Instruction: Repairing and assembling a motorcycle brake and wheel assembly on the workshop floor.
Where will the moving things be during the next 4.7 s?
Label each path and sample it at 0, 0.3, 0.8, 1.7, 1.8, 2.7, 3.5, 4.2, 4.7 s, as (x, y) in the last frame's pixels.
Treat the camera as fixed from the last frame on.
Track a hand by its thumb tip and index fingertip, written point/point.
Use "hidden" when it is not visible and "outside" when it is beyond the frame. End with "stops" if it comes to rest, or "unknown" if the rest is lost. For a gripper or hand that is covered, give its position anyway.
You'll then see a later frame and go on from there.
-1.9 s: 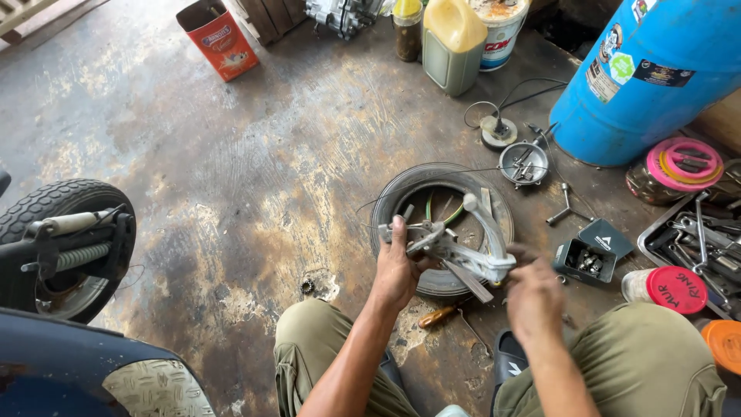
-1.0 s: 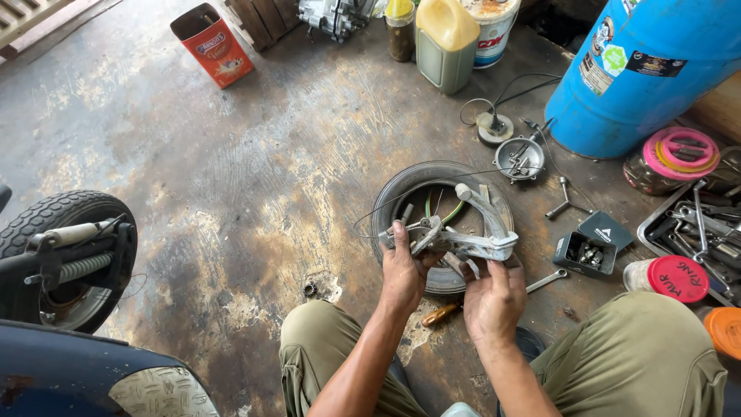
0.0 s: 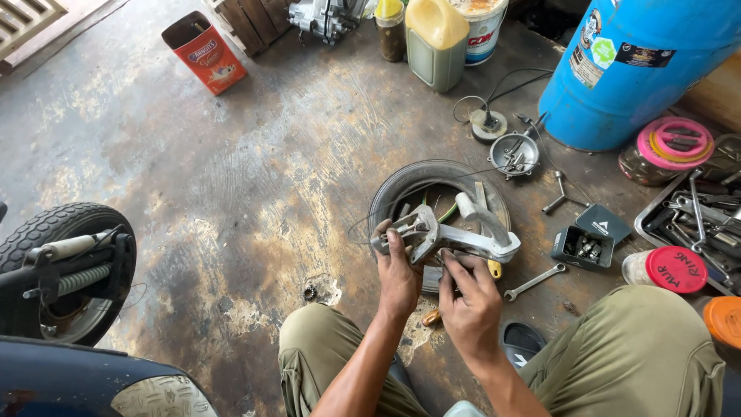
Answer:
metal brake pedal assembly with cable: (438, 236) (430, 240) (430, 248) (426, 260) (427, 261) (429, 254) (430, 255) (435, 254) (436, 255)
left hand: (388, 237)/(393, 221) (404, 249)/(391, 225) (422, 265)/(400, 240) (418, 278)/(398, 251) (419, 278)/(399, 251) (410, 273)/(397, 242) (413, 272)/(400, 241) (421, 272)/(405, 240) (424, 273)/(406, 243)
right hand: (445, 273)/(443, 251) (446, 268)/(455, 255) (454, 275)/(458, 261) (457, 283)/(460, 268) (455, 286)/(458, 270) (449, 287)/(450, 272) (453, 291)/(456, 276) (454, 287)/(464, 271) (453, 285)/(460, 265)

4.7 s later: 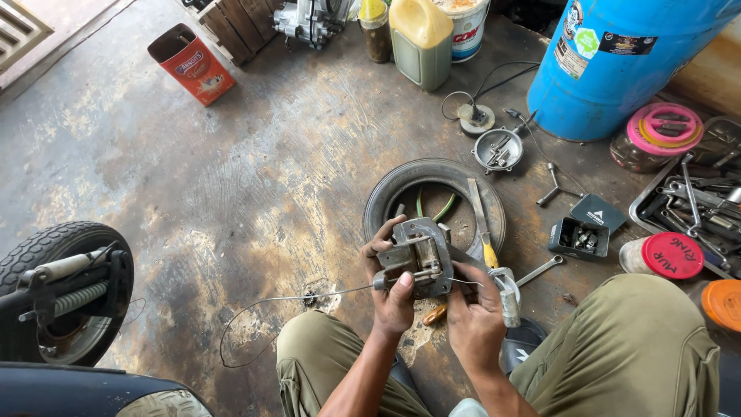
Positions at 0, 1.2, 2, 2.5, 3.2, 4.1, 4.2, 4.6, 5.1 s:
metal brake pedal assembly with cable: (424, 257) (417, 253) (429, 262) (430, 261) (450, 271) (463, 263) (466, 259) (471, 254) (472, 253)
left hand: (412, 277)/(392, 248) (401, 263)/(390, 233) (420, 273)/(409, 246) (418, 264)/(409, 238) (432, 227)/(422, 231) (433, 229)/(433, 230) (431, 234)/(442, 240) (437, 232)/(445, 249) (434, 233)/(443, 252)
right hand: (443, 286)/(450, 266) (553, 287)/(541, 273) (467, 270)/(460, 272) (475, 269)/(466, 281) (460, 227)/(453, 231) (472, 205)/(468, 208) (477, 204)/(472, 208) (482, 203)/(479, 208) (481, 205)/(478, 209)

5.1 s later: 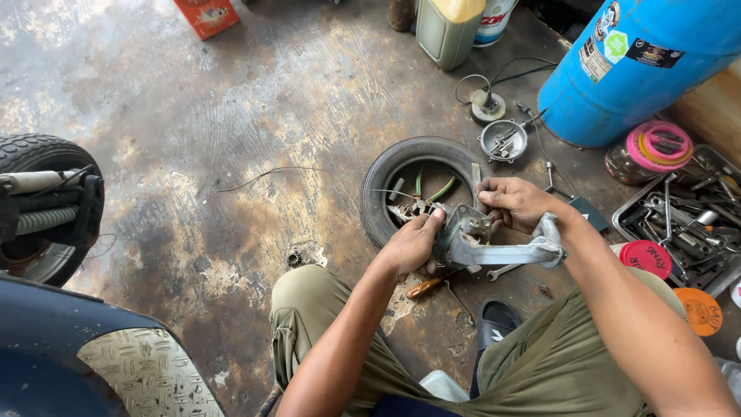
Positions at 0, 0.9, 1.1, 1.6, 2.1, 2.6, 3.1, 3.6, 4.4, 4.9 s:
metal brake pedal assembly with cable: (468, 236) (434, 227) (438, 228) (441, 234) (444, 238) stops
left hand: (438, 211)/(441, 232) (426, 228)/(412, 173) (427, 231)/(416, 174) (419, 247)/(425, 181) (423, 257)/(444, 193) (426, 261)/(448, 199) (425, 261)/(443, 196) (427, 260)/(445, 192) (427, 267)/(433, 208) (435, 267)/(445, 214)
right hand: (483, 191)/(478, 195) (485, 225)/(480, 224) (478, 240)/(478, 233) (476, 263)/(476, 256) (466, 286)/(454, 261) (458, 279)/(464, 265) (458, 284)/(467, 271) (464, 291)/(462, 276) (464, 298)/(463, 285) (459, 294)/(457, 277)

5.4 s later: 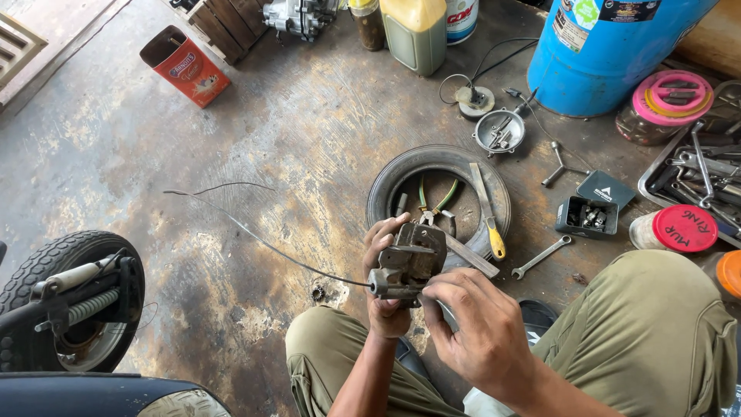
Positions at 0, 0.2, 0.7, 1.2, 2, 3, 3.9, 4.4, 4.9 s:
metal brake pedal assembly with cable: (411, 264) (408, 263) (407, 264) (413, 266) (411, 261) (430, 256) (438, 238) (435, 237) (432, 244)
left hand: (397, 295)/(398, 241) (397, 296)/(396, 239) (396, 295)/(387, 237) (400, 297)/(402, 240) (400, 291)/(393, 232) (392, 246)/(417, 201) (428, 245)/(429, 243) (385, 237)/(391, 237) (384, 239)/(390, 238)
right hand: (425, 302)/(428, 290) (423, 307)/(427, 292) (423, 314)/(441, 243) (427, 305)/(435, 250) (423, 295)/(434, 261) (449, 291)/(448, 256) (452, 266)/(458, 234) (456, 262)/(458, 231) (447, 266)/(451, 232)

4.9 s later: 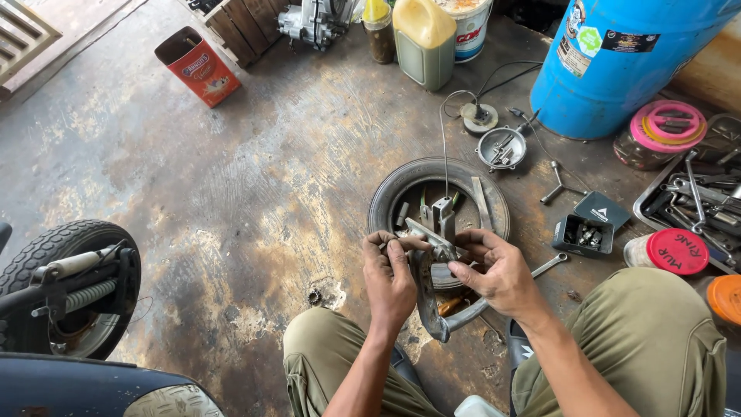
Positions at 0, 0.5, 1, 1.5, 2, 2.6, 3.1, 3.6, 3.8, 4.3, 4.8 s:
metal brake pedal assembly with cable: (438, 247) (433, 248) (440, 253) (439, 269) (433, 271) (416, 247) (409, 242) (410, 245) (414, 246) (420, 245) (422, 244)
left hand: (392, 239)/(397, 239) (380, 237)/(386, 232) (438, 256)/(438, 249) (422, 244)/(426, 243) (369, 235)/(386, 219) (437, 258)/(397, 224) (397, 258)/(413, 212) (397, 265)/(414, 211) (405, 268)/(409, 213) (416, 259)/(419, 219) (413, 256)/(413, 222)
right hand: (451, 269)/(456, 237) (452, 270)/(457, 238) (453, 269)/(456, 238) (464, 270)/(451, 255) (464, 271)/(451, 253) (431, 276)/(431, 239) (440, 267)/(438, 255) (442, 278)/(440, 268) (444, 265)/(443, 264) (447, 253)/(445, 251) (445, 257)/(443, 254)

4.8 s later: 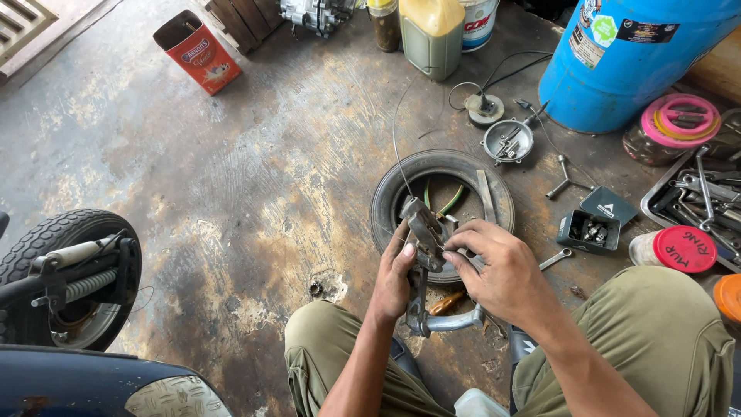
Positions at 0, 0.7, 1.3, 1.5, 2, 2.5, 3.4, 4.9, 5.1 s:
metal brake pedal assembly with cable: (425, 241) (427, 245) (425, 241) (436, 241) (447, 235) (443, 234) (442, 236) (453, 248) (453, 248)
left hand: (415, 252)/(415, 218) (415, 238)/(416, 224) (418, 237)/(408, 223) (426, 244)/(411, 232) (440, 262)/(432, 241) (434, 256)/(429, 251) (429, 264)/(427, 259) (444, 266)/(449, 225) (442, 262)/(442, 242)
right hand: (448, 255)/(446, 252) (446, 248)/(446, 243) (457, 241)/(441, 235) (446, 228)/(439, 212) (447, 221)/(450, 210) (442, 221)/(450, 213) (443, 221)/(451, 212) (466, 215)/(451, 213) (461, 220)/(447, 219)

